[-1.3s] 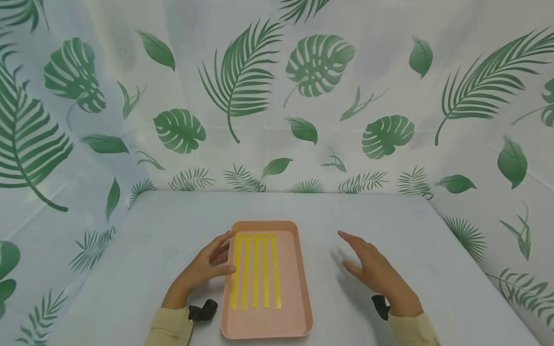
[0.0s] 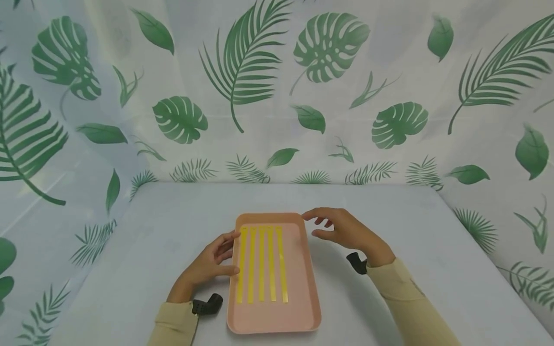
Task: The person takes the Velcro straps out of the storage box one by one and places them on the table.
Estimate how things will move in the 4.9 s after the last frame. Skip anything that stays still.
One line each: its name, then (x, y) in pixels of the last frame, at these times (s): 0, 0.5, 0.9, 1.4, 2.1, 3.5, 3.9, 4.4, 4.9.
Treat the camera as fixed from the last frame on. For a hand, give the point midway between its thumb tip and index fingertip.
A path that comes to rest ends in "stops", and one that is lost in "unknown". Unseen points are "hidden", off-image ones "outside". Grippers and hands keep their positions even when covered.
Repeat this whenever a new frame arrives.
yellow Velcro strap: (241, 265) (241, 265) (241, 265) (241, 265) (241, 265) (236, 263) (238, 248) (252, 220) (266, 211)
right hand: (317, 226) (299, 225) (288, 228) (272, 234) (254, 242) (249, 244) (250, 234) (262, 215) (281, 213)

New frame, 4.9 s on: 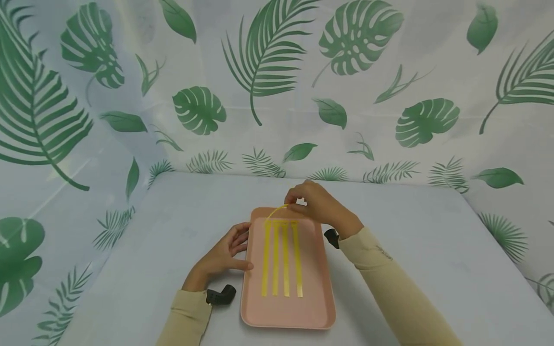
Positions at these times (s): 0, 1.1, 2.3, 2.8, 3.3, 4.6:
yellow Velcro strap: (282, 207) (336, 216) (348, 258) (346, 263) (339, 238) (339, 238)
right hand: (298, 209) (343, 222) (356, 260) (356, 265) (359, 257) (327, 235)

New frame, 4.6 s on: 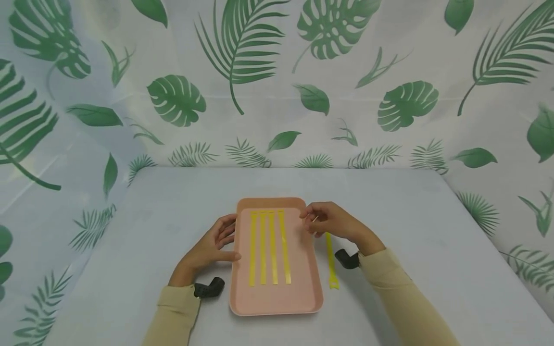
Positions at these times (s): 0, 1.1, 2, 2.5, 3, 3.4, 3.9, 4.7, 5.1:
yellow Velcro strap: (253, 249) (253, 249) (253, 249) (253, 249) (253, 250) (253, 250) (251, 250) (243, 222) (244, 213)
right hand: (313, 223) (284, 220) (265, 225) (260, 228) (262, 232) (263, 232) (261, 229) (260, 218) (261, 214)

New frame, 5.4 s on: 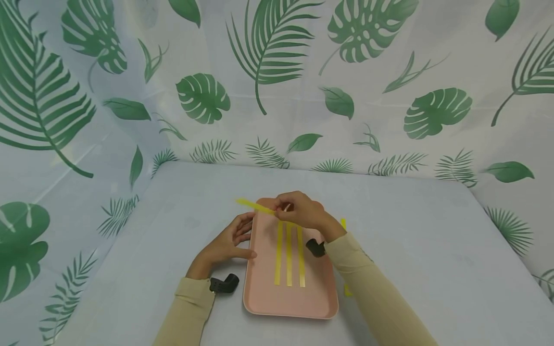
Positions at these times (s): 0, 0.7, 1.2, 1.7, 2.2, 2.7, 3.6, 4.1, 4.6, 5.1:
yellow Velcro strap: (271, 211) (289, 212) (300, 213) (309, 213) (318, 214) (330, 217) (351, 226) (365, 235) (379, 247) (389, 257)
right hand: (284, 214) (297, 213) (307, 210) (315, 210) (323, 210) (333, 213) (349, 222) (360, 228) (370, 237) (375, 245)

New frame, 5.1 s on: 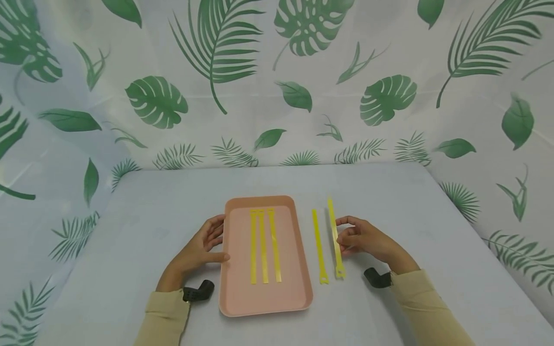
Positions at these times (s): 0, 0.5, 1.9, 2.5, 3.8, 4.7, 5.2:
yellow Velcro strap: (335, 239) (336, 244) (313, 229) stops
right hand: (343, 232) (344, 239) (331, 226) (313, 218) (284, 213) (259, 223) (257, 231)

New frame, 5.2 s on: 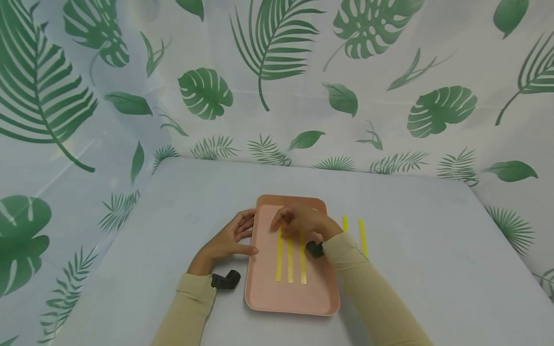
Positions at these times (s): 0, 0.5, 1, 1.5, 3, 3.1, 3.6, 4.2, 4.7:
yellow Velcro strap: (280, 246) (279, 246) (272, 239) (276, 208) (315, 210) (317, 211) (328, 215) (342, 220) (351, 225)
right hand: (287, 231) (289, 233) (289, 224) (290, 212) (321, 205) (324, 206) (336, 210) (348, 213) (359, 218)

